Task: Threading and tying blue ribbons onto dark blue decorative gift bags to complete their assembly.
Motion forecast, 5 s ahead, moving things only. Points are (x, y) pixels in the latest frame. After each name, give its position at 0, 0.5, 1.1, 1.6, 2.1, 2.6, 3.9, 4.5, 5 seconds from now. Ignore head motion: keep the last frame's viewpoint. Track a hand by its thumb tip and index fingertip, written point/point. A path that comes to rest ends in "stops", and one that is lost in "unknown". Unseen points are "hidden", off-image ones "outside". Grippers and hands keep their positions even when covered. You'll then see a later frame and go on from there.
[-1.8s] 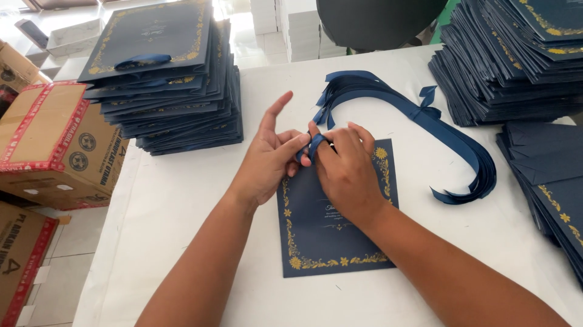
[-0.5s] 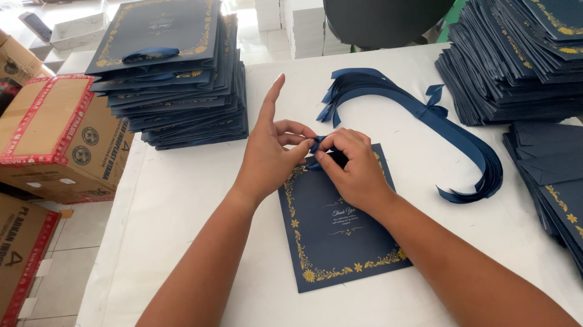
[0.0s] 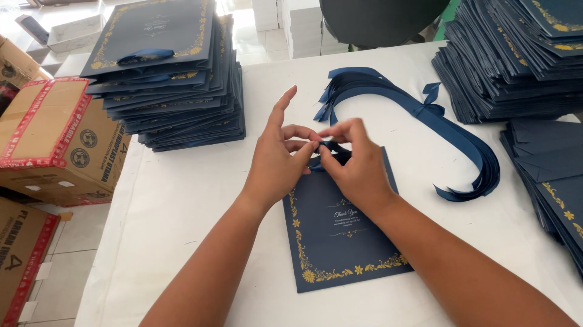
dark blue gift bag with gold border: (343, 220) (343, 225) (341, 230) (342, 230) (346, 231) (346, 231) (347, 232) (338, 228) (338, 228)
blue satin ribbon: (324, 150) (320, 155) (317, 164) (315, 162) (322, 156) (325, 155) (322, 149) (320, 156) (319, 160)
left hand: (315, 148)/(291, 88) (310, 142)/(279, 91) (307, 151)/(291, 117) (300, 143)/(279, 125) (317, 143)/(323, 136) (324, 148)/(322, 137) (330, 153)/(331, 124) (313, 152)/(323, 166) (310, 150)/(321, 160)
right hand: (322, 147)/(333, 134) (325, 143)/(320, 141) (321, 152)/(319, 150) (324, 154)/(321, 152) (330, 144)/(325, 140) (327, 144)/(326, 141) (323, 142)/(324, 138) (329, 144)/(319, 134) (327, 145)/(325, 144)

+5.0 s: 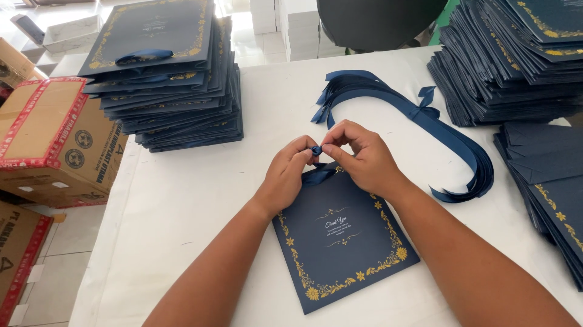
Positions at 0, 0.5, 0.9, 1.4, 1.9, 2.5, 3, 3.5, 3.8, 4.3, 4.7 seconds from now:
blue satin ribbon: (317, 161) (318, 159) (320, 155) (327, 155) (327, 152) (323, 149) (323, 147) (325, 152) (323, 154) (327, 152) (320, 149)
left hand: (308, 151)/(319, 161) (315, 154)/(315, 164) (312, 147)/(318, 160) (325, 151)/(324, 160) stops
right hand: (324, 146)/(323, 145) (327, 144)/(323, 150) (333, 136)/(328, 137) (319, 154)/(327, 145) (322, 155)/(325, 134) (336, 133)/(334, 138) (340, 128)/(337, 134) (326, 149)/(333, 145) (325, 151)/(325, 151) (335, 148)/(335, 145) (333, 144)/(331, 140)

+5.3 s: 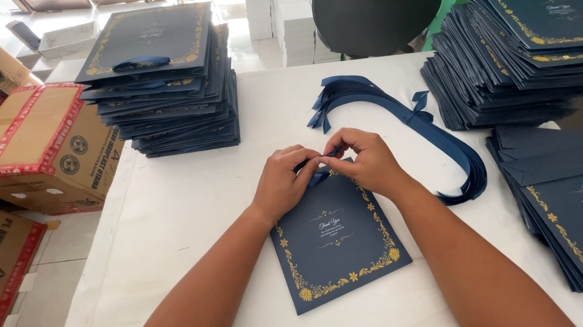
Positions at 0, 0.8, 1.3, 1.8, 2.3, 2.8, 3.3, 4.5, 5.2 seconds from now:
dark blue gift bag with gold border: (329, 230) (329, 230) (336, 226) (382, 231) (373, 253) (405, 251) (379, 251) (310, 166) (149, 39)
blue satin ribbon: (323, 158) (324, 161) (331, 146) (458, 174) (373, 268) (383, 246) (396, 233) (266, 154) (114, 54)
left hand: (319, 157)/(324, 162) (322, 159)/(328, 163) (318, 177)/(302, 164) (362, 230)/(340, 220) (352, 322)/(351, 308) outside (324, 241)/(337, 227) (309, 239)/(283, 197) (283, 209)/(286, 205)
right hand: (323, 160)/(324, 152) (330, 157)/(329, 152) (345, 124)/(343, 125) outside/(566, 98) (399, 275)/(393, 264) outside/(394, 280) (449, 234)/(469, 127) (307, 248)/(311, 202) (188, 10)/(165, 12)

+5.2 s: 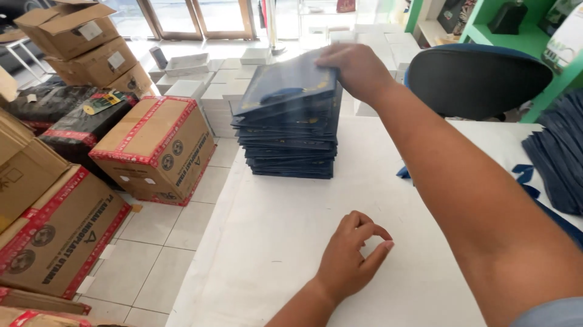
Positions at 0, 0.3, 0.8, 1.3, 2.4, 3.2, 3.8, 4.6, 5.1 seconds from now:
dark blue gift bag with gold border: (291, 82) (296, 82) (289, 99) (296, 89) (307, 91) stops
blue satin ribbon: (282, 94) (297, 108) stops
dark blue gift bag with gold border: hidden hidden hidden hidden outside outside (394, 315) (423, 316) (423, 316)
blue satin ribbon: hidden hidden hidden hidden hidden hidden outside (478, 233) (499, 242)
left hand: (389, 243)/(389, 240) (386, 240)/(384, 239) (385, 254)/(382, 252) (385, 255)/(383, 257) (362, 247)/(344, 257) outside/(446, 280) outside/(416, 266) (405, 228)/(400, 242) (414, 245)/(410, 245)
right hand: (331, 65)/(313, 65) (349, 64)/(327, 52) (251, 108)/(276, 85) (254, 87)/(270, 64) outside (527, 232)/(542, 222) outside/(579, 211) (534, 229)/(538, 215) (426, 245)/(423, 222)

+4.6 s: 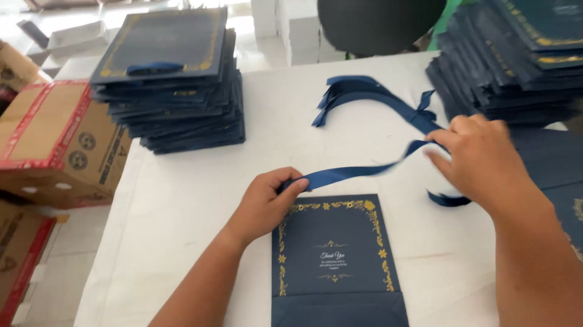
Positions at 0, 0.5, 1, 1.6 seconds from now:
blue satin ribbon: (378, 169) (394, 173) stops
left hand: (305, 180)/(304, 195) (320, 194)/(318, 194) (330, 190)/(325, 205) (330, 199)/(328, 191)
right hand: (428, 154)/(432, 139) (332, 191)/(330, 169) (330, 200)/(327, 185) (337, 194)/(332, 192)

